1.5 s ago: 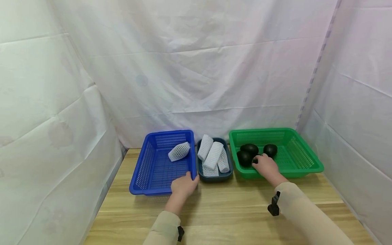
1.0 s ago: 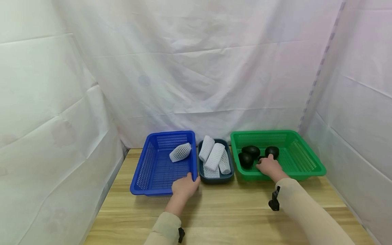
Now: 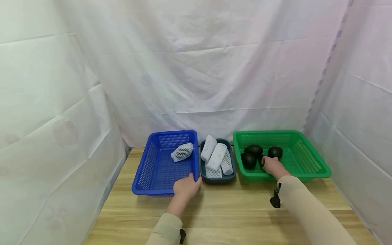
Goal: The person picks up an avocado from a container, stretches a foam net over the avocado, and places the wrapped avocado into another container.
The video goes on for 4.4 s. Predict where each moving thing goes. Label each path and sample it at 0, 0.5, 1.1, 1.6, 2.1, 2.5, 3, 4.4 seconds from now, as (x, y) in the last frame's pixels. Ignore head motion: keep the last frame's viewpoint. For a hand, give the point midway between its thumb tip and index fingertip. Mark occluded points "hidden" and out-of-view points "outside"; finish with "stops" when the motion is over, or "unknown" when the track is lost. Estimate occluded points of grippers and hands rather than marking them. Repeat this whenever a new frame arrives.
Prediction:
dark green avocado: (264, 161) (262, 161) (260, 159) (259, 153) (259, 155) (247, 160) (233, 172) (222, 197)
left hand: (196, 177) (196, 177) (196, 177) (196, 177) (196, 175) (203, 170) (216, 174) (215, 199)
right hand: (265, 167) (267, 162) (264, 161) (262, 154) (258, 154) (248, 159) (237, 173) (228, 197)

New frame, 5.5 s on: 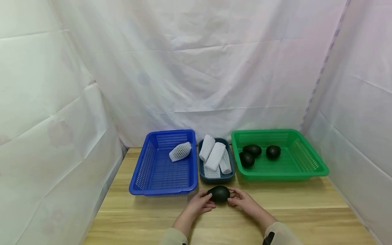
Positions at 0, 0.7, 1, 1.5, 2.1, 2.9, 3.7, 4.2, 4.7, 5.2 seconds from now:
white foam net sleeve: (215, 156) (215, 156) (215, 156) (215, 156) (215, 156) (215, 156) (215, 156) (218, 152) (217, 163) (219, 165)
left hand: (212, 197) (212, 194) (211, 194) (210, 196) (214, 199) (210, 184) stops
right hand: (228, 195) (229, 193) (230, 193) (232, 192) (232, 191) (217, 178) (210, 173) (217, 167) (222, 163) (228, 165)

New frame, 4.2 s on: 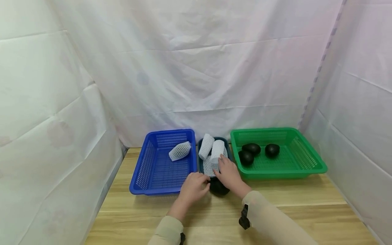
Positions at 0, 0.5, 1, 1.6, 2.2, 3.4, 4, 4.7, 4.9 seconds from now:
dark green avocado: (219, 187) (219, 187) (219, 187) (219, 187) (219, 187) (221, 188) (222, 187) (227, 181) (230, 177)
white foam net sleeve: (217, 151) (216, 162) (218, 163) (219, 168) (217, 175) (208, 180) (207, 181) (202, 179) (202, 178)
left hand: (209, 184) (209, 183) (209, 182) (210, 175) (212, 176) (200, 179) (197, 180) (193, 179) (192, 179)
right hand: (217, 166) (222, 161) (227, 164) (231, 167) (228, 173) (225, 185) (223, 188) (228, 181) (232, 176)

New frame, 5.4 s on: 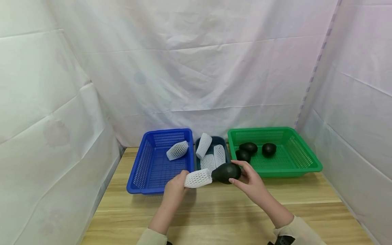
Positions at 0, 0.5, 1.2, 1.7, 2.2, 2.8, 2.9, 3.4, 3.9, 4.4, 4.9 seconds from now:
dark green avocado: (227, 173) (222, 175) (216, 178) (214, 178) (210, 179) (209, 180) (209, 180) (208, 180) (206, 180) stops
white foam net sleeve: (198, 178) (201, 179) (204, 180) (205, 180) (204, 180) (206, 181) (206, 181) (208, 181) (208, 180) stops
left hand: (190, 181) (194, 181) (196, 181) (200, 179) (206, 180) (209, 178) (209, 178) (210, 177) (209, 178) (211, 177) (208, 176)
right hand: (230, 171) (224, 174) (217, 178) (216, 180) (217, 179) (215, 183) (214, 183) (213, 184) (214, 177) (208, 179) (214, 176)

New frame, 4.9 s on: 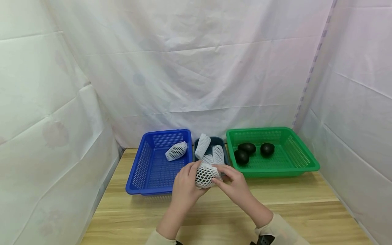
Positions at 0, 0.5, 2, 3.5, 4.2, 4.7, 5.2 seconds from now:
dark green avocado: (205, 176) (209, 173) (206, 171) (173, 165) (175, 162) (177, 161) (174, 157)
white foam net sleeve: (206, 176) (209, 173) (206, 173) (173, 167) (175, 164) (177, 163) (173, 159)
left hand: (206, 176) (205, 177) (197, 171) (170, 167) (172, 162) (173, 159) (168, 154)
right hand: (212, 176) (219, 168) (214, 172) (186, 188) stops

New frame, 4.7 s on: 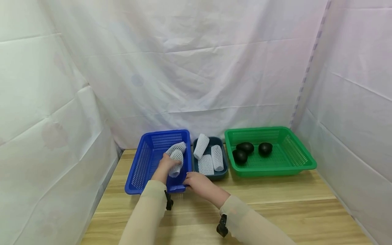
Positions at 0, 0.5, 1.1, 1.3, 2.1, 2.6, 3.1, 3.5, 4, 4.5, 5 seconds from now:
dark green avocado: (176, 161) (173, 157) (158, 145) (157, 146) (159, 154) stops
white foam net sleeve: (176, 163) (172, 159) (158, 147) (157, 147) (159, 155) stops
left hand: (172, 159) (167, 154) (153, 145) (152, 146) (153, 145) (156, 144) (175, 147) (194, 157) (212, 167) (216, 171) (217, 173)
right hand: (185, 189) (185, 189) (185, 190) (185, 190) (183, 190) (185, 185) (208, 161) (232, 154) (238, 159) (238, 162) (241, 160)

